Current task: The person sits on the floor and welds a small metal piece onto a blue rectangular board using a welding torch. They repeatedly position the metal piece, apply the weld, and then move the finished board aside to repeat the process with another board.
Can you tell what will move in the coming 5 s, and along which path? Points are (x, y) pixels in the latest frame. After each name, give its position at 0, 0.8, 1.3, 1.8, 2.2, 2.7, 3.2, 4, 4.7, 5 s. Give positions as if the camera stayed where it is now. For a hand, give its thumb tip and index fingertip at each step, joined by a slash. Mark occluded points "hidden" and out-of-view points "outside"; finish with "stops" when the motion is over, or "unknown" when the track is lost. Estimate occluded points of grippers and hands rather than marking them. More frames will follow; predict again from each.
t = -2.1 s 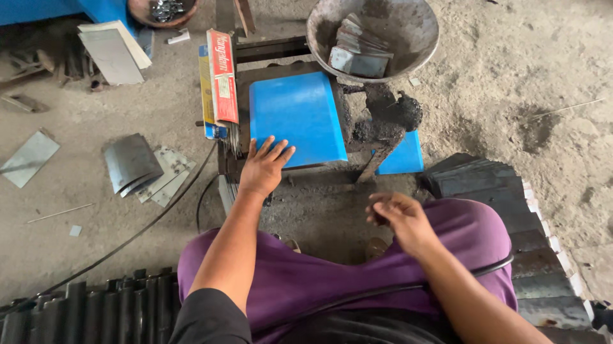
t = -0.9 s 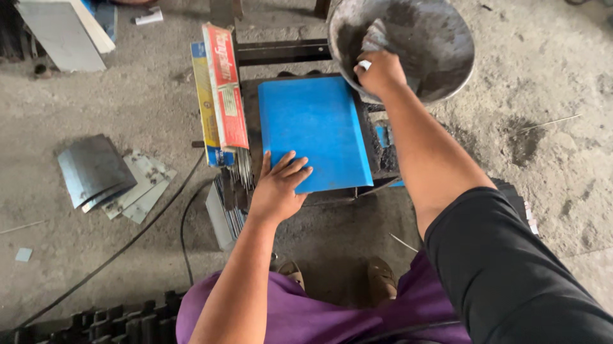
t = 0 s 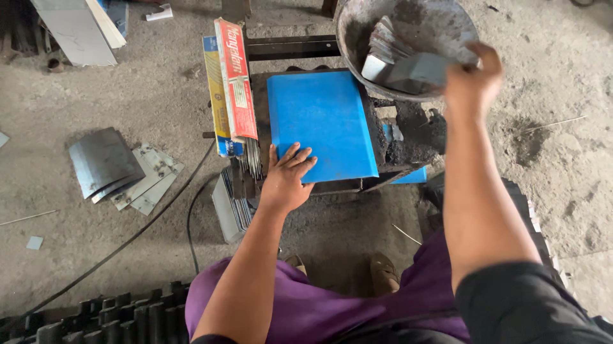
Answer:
bent grey metal strip: (421, 71) (334, 174) (333, 176) stops
left hand: (312, 181)/(314, 160) (333, 205)/(325, 198) (333, 204)/(321, 191) (330, 201)/(324, 190) stops
right hand: (452, 69)/(468, 43) (345, 205)/(355, 205) (342, 207)/(351, 207) (390, 177)/(388, 174) (380, 177)/(387, 177) (380, 177)/(387, 176) (380, 177)/(387, 177) (381, 176)/(390, 179) (385, 178)/(382, 176) (403, 176)/(407, 165)

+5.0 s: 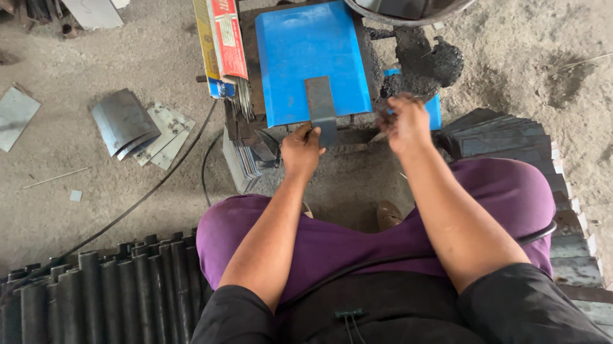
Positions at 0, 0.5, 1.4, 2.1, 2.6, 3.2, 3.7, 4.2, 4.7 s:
welding torch (electrode holder with rod and cable): hidden hidden hidden (607, 175) (549, 166) (447, 152) (399, 167) (395, 172) (403, 164)
left hand: (317, 128)/(313, 122) (314, 130)/(311, 122) (314, 127)/(311, 121) (314, 127)/(311, 122) (315, 127)/(311, 123) (316, 125)/(310, 126) (316, 128)/(305, 142) stops
right hand: (393, 100)/(399, 91) (543, 90)/(549, 84) (528, 207)/(510, 215) (572, 163)/(566, 164) (600, 81)/(595, 72) (411, 184)/(456, 144) (378, 191)/(410, 154) (375, 194)/(405, 156) (380, 187)/(414, 153)

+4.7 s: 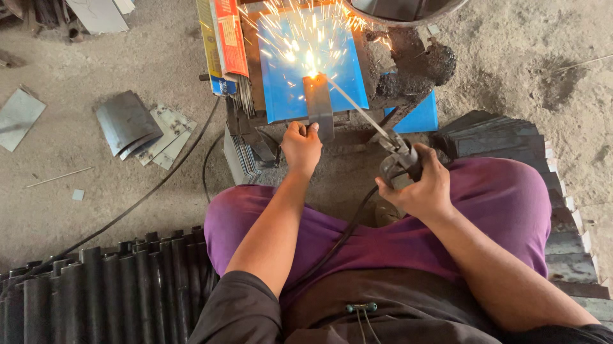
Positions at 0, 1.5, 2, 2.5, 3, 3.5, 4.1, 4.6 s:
welding torch (electrode holder with rod and cable): (403, 158) (427, 140) (433, 133) (436, 132) (437, 129) (436, 132) (430, 133) (427, 131)
right hand: (380, 181)/(413, 146) (393, 163)/(421, 142) (402, 161)/(424, 137) (403, 157)/(426, 134) (407, 160)/(426, 135) (404, 160)/(425, 133) (399, 161)/(420, 138) (395, 159)/(417, 135)

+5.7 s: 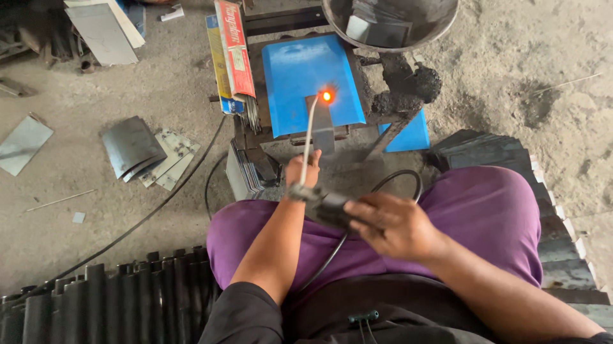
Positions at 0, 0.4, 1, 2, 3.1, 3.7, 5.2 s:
welding torch (electrode holder with rod and cable): (330, 206) (307, 211) (295, 202) (295, 201) (301, 192) (309, 197) (302, 192)
right hand: (356, 225)/(350, 206) (328, 230)/(318, 207) (314, 221)/(303, 197) (313, 222)/(306, 195) (319, 213)/(314, 186) (326, 219)/(321, 193) (325, 216)/(320, 192)

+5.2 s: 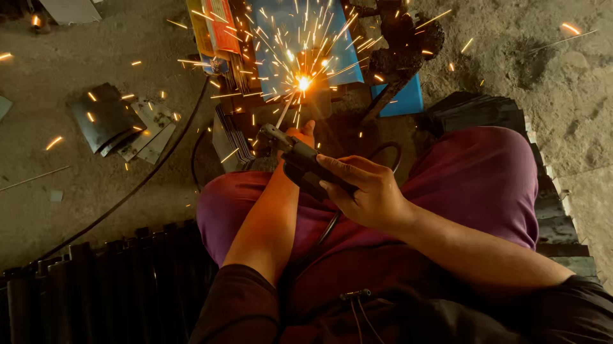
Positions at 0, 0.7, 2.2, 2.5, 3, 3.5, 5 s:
bent grey metal strip: (317, 94) hidden (345, 80) stops
welding torch (electrode holder with rod and cable): (304, 161) (304, 162) (423, 122) (412, 124) (417, 117) stops
left hand: (312, 124)/(302, 142) (311, 125)/(304, 133) (322, 160)/(317, 118) (317, 161)/(315, 120) (319, 158)/(310, 121) (316, 158)/(314, 116) (313, 158)/(306, 123)
right hand: (328, 186)/(322, 160) (342, 174)/(328, 169) (402, 146)/(426, 117) (393, 147)/(416, 119) (396, 142)/(417, 113) (394, 142)/(414, 117) (394, 142)/(409, 113)

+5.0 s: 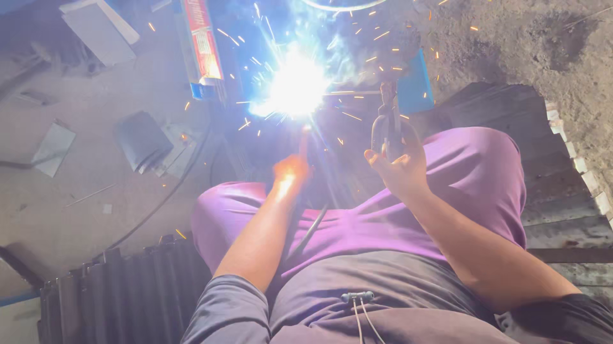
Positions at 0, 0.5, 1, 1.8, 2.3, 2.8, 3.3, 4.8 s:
welding torch (electrode holder with rod and cable): (388, 124) (386, 126) (390, 124) (391, 102) stops
left hand: (309, 169)/(300, 135) (311, 170)/(301, 141) (314, 167)/(307, 139) (326, 170)/(313, 128) (327, 171)/(312, 127) (327, 173)/(312, 129) (327, 168)/(313, 127) (331, 170)/(318, 138)
right hand: (370, 154)/(385, 122) (368, 154)/(384, 124) (374, 145)/(393, 116) (367, 136)/(407, 89) (364, 138)/(403, 93) stops

